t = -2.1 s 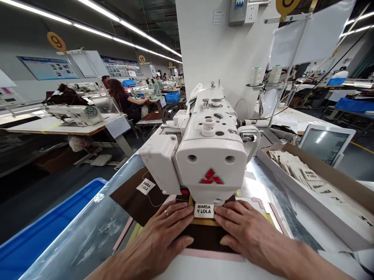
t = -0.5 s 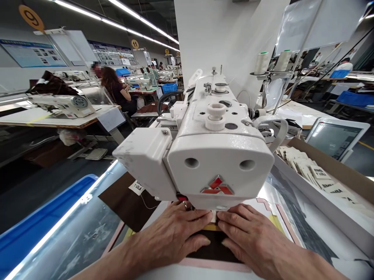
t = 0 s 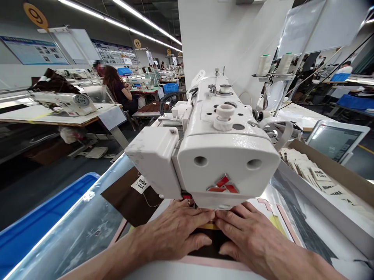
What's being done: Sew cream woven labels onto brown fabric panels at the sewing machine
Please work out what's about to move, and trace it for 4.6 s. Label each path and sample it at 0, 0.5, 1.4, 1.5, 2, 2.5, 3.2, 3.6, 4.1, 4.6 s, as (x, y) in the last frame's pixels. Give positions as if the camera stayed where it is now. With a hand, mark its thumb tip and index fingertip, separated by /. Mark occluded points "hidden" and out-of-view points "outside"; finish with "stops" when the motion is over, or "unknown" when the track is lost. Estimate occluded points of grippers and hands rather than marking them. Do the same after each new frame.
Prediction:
brown fabric panel: (215, 241) (215, 240) (222, 236) (223, 236) (222, 227) (220, 220) (217, 230) (222, 232) (220, 234) (211, 244)
cream woven label: (214, 214) (213, 213) (215, 214) (216, 213) (216, 210) (220, 211) (225, 213) (225, 213) (224, 214) (213, 229)
left hand: (206, 242)/(218, 223) (207, 241)/(218, 220) (208, 241)/(217, 218) (206, 241)/(218, 220) (203, 231)/(216, 212) (205, 225)/(215, 207) (184, 248)/(194, 220) (191, 244)/(198, 216) (191, 231)/(201, 225) (174, 247)/(187, 238)
right hand: (216, 247)/(214, 224) (219, 245)/(214, 222) (256, 242)/(248, 226) (256, 242)/(248, 226) (259, 240)/(251, 223) (259, 237)/(252, 223) (262, 244)/(252, 230) (256, 254)/(248, 232) (252, 242)/(244, 237) (247, 271)/(240, 255)

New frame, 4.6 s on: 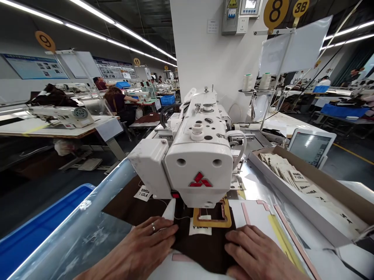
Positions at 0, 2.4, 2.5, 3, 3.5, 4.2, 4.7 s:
brown fabric panel: (200, 243) (135, 192) stops
cream woven label: (200, 226) (149, 187) stops
white backing sheet: hidden hidden (261, 276) (213, 239) (213, 235) (216, 230) (223, 238)

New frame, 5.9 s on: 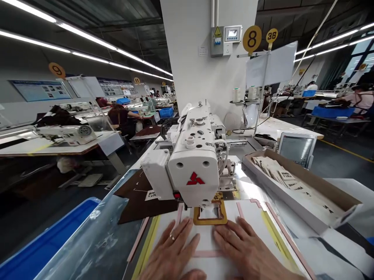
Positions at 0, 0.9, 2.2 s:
left hand: (200, 274)/(201, 232) (202, 266)/(209, 217) (207, 260)/(207, 213)
right hand: outside/(212, 235) (221, 270)/(214, 234) (218, 262)/(213, 225)

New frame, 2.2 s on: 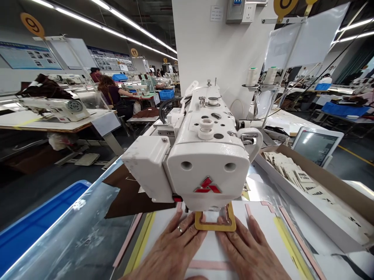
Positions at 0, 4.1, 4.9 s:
brown fabric panel: hidden (215, 266) (215, 258)
left hand: (210, 278)/(215, 225) (194, 248)/(175, 260) (187, 242)/(165, 258)
right hand: (220, 274)/(216, 230) (241, 252)/(262, 271) (243, 247)/(264, 264)

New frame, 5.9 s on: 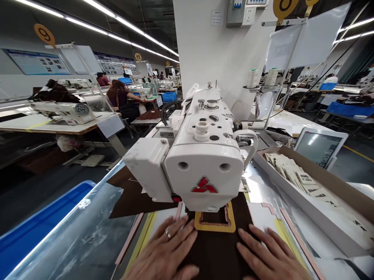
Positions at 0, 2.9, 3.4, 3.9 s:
brown fabric panel: (215, 243) (216, 234) stops
right hand: (246, 277)/(237, 250) (309, 210)/(297, 207) (299, 168)/(300, 163) (289, 259)/(290, 254)

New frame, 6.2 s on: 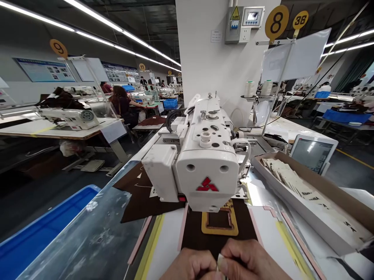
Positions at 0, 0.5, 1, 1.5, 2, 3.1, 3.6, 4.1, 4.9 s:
cream woven label: (222, 266) (224, 257) (219, 255) (217, 248) (223, 223) (218, 218) (219, 220) (214, 222) (212, 222)
right hand: (217, 262)/(227, 277) (229, 250)/(233, 268) (228, 242)/(236, 270) (223, 249)/(235, 275) (224, 213)/(236, 229) (223, 210)/(225, 220) (224, 212)/(226, 221) (221, 222)/(217, 224) (219, 223)/(217, 225)

